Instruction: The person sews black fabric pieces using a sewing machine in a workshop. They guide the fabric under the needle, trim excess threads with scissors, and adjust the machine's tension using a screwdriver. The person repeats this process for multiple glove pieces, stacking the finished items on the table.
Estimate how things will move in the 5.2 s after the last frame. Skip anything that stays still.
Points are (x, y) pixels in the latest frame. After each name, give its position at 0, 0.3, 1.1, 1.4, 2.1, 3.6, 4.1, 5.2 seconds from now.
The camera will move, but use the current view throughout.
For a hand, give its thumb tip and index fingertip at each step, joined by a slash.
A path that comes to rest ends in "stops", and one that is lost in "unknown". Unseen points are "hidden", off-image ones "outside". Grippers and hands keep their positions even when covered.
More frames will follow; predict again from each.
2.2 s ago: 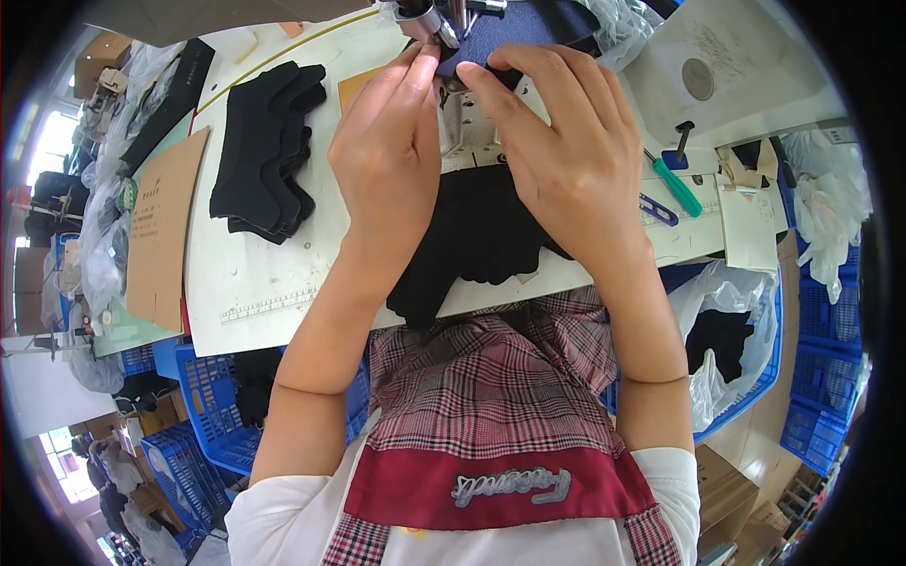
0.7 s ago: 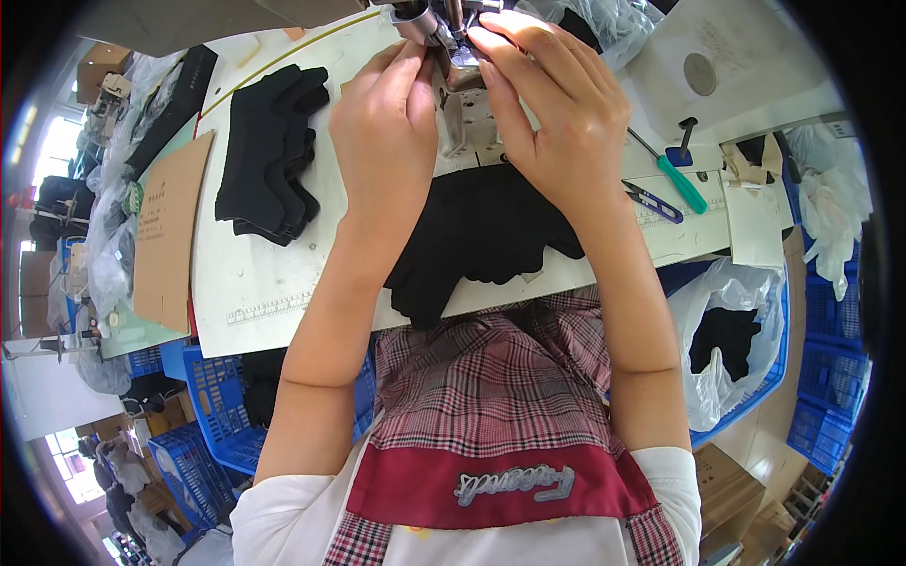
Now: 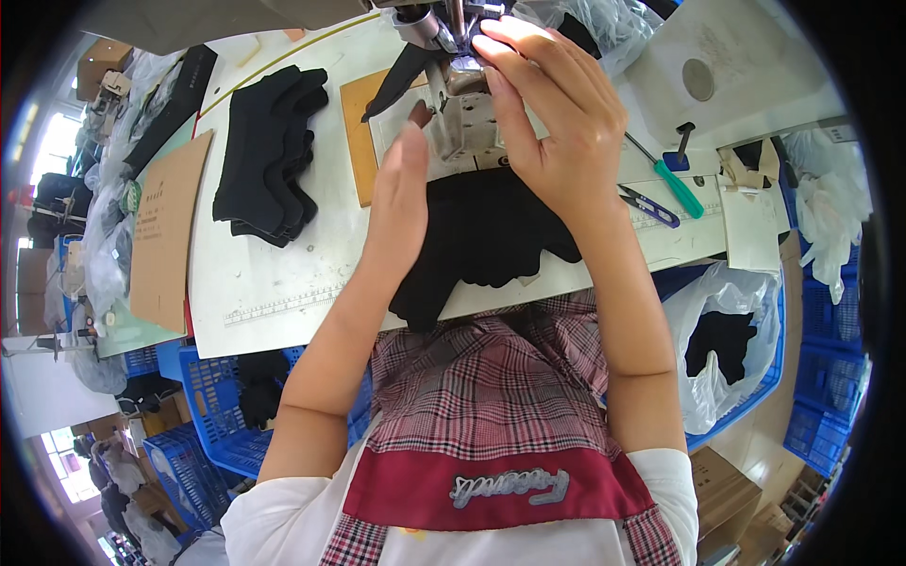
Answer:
black fabric piece: (418, 59) (396, 49) (382, 242) (404, 241) (420, 241) (254, 142) (269, 118) (251, 142)
black fabric piece: (481, 229) (481, 229) (481, 229) (481, 229) (481, 229) (481, 229) (481, 229) (504, 219)
left hand: (406, 125)/(433, 113) (349, 43)/(394, 38) (374, 251)/(411, 227) (400, 254)/(423, 229) (397, 245)/(436, 230) (229, 125)/(215, 117) (289, 139)/(226, 114) (494, 233)/(488, 177)
right hand: (497, 68)/(484, 43) (496, 73)/(486, 46) (494, 234)/(475, 229) (506, 251)/(501, 238) (523, 241)/(505, 250) (467, 37)/(475, 28) (461, 35)/(477, 8) (545, 201)/(578, 185)

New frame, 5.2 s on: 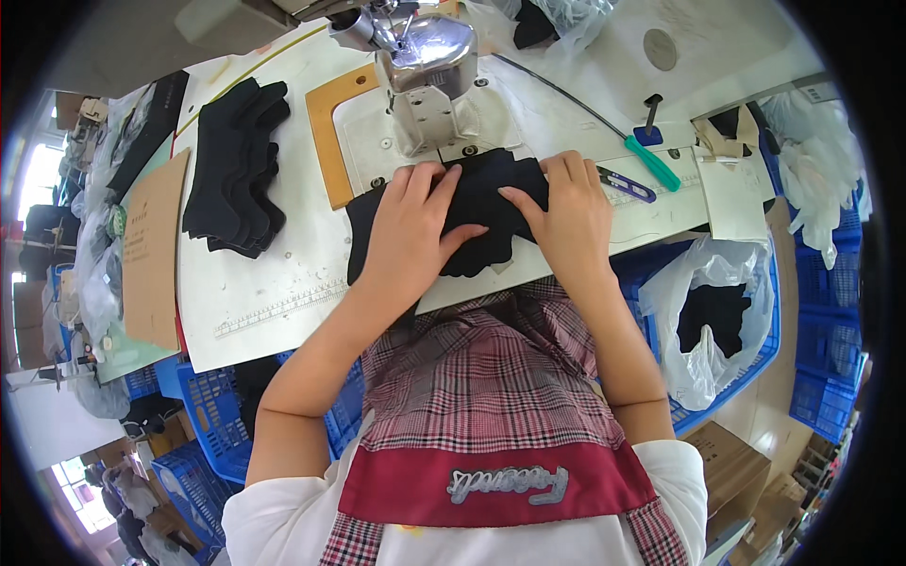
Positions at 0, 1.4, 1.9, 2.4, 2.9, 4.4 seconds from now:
black fabric piece: (467, 209) (383, 137) (359, 143) (368, 151) (386, 142) (420, 111)
left hand: (466, 225)/(454, 169) (385, 66)/(392, 82) (380, 66)/(391, 74) (372, 99)/(384, 99) (371, 87)/(387, 90) (358, 147)/(386, 97)
right hand: (515, 188)/(548, 169) (462, 116)/(438, 64) (455, 110)/(430, 61) (455, 123)/(427, 78) (461, 125)/(431, 76) (515, 188)/(467, 133)

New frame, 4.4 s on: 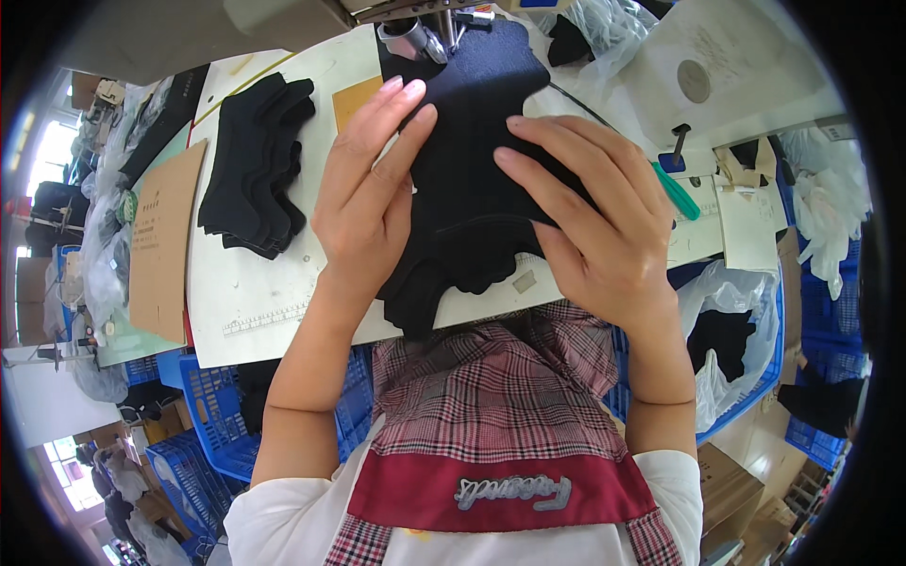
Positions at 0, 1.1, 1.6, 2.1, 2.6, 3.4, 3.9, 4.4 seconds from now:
black fabric piece: (467, 127) (470, 63) (500, 40) (478, 33) (464, 37) (346, 37) (243, 154) (243, 154)
black fabric piece: (460, 258) (460, 258) (460, 258) (460, 258) (460, 258) (460, 258) (457, 234) (468, 164)
left hand: (394, 155)/(430, 108) (412, 107)/(425, 67) (423, 101)/(426, 71) (420, 86)/(418, 64) (406, 76)/(409, 59) (312, 42)/(313, 36) (208, 149)/(199, 144) (460, 120)/(454, 134)
right hand: (551, 211)/(513, 154) (506, 126)/(462, 79) (505, 123)/(472, 80) (517, 100)/(471, 63) (526, 90)/(481, 54) (560, 152)/(572, 118) (527, 205)/(551, 183) (569, 155)/(537, 90)

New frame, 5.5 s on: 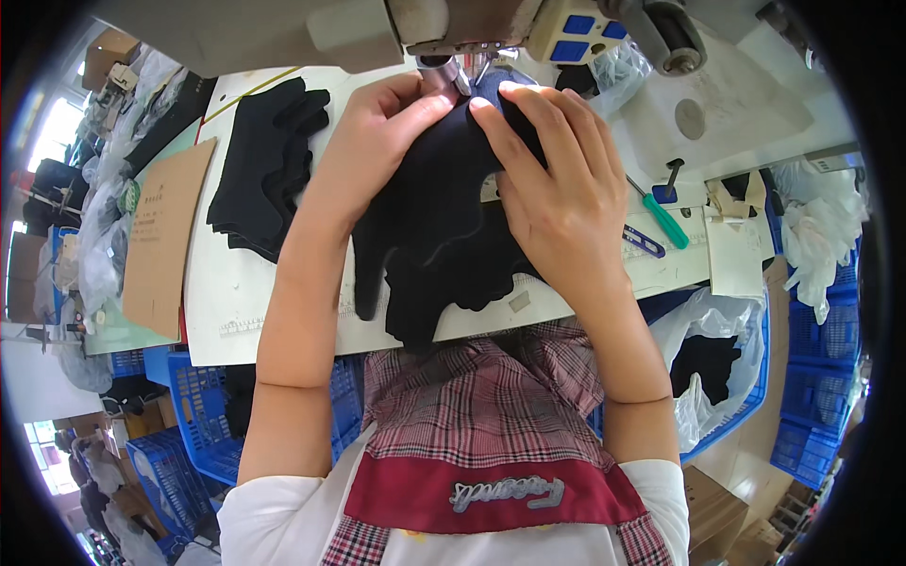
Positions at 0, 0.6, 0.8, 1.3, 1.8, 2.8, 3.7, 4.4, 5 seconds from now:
black fabric piece: (432, 184) (440, 195) (451, 183) (453, 194) (481, 189) (482, 122) (510, 85) (488, 80) (458, 87)
left hand: (447, 98)/(450, 113) (436, 123)/(439, 129) (436, 117)/(440, 125) (440, 115)/(446, 119) (398, 175)/(417, 130) (417, 139)/(448, 101) (441, 127)/(447, 97) (427, 110)/(431, 87) (411, 144)/(416, 132)
right hand: (513, 160)/(500, 109) (505, 176)/(495, 123) (504, 182)/(492, 126) (503, 191)/(488, 145) (520, 167)/(496, 123) (528, 168)/(486, 118) (521, 152)/(480, 108) (528, 122)/(518, 82) (538, 126)/(500, 88)

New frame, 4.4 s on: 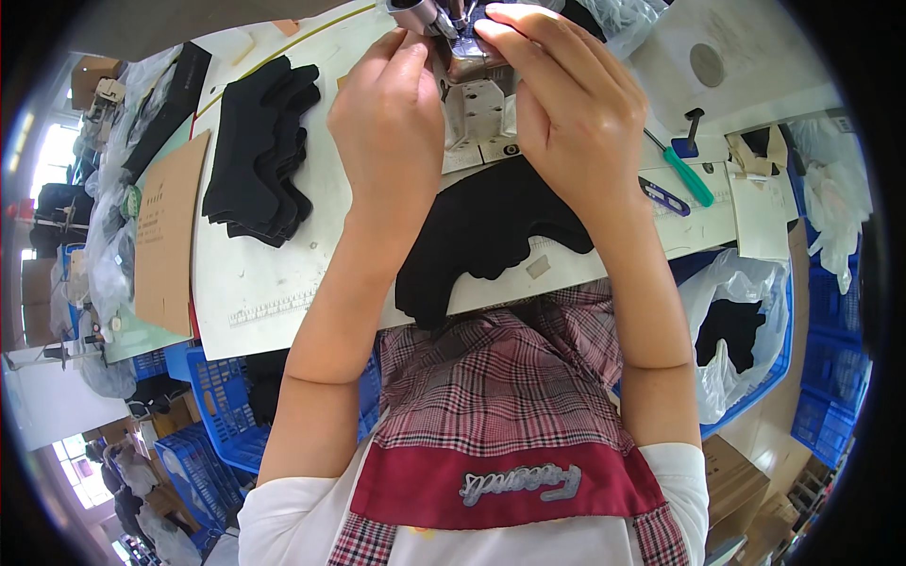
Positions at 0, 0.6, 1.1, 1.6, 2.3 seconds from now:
black fabric piece: (474, 17) (440, 30) (290, 47) (255, 142) (255, 142)
black fabric piece: (484, 216) (484, 216) (484, 216) (477, 214) (450, 134)
left hand: (417, 66)/(419, 42) (402, 104)/(408, 92) (218, 33)/(227, 34) (245, 123)/(222, 116) (441, 64)/(448, 92)
right hand: (530, 66)/(512, 21) (541, 72)/(493, 31) (564, 178)/(590, 146) (551, 177)/(569, 151) (535, 138)/(494, 63)

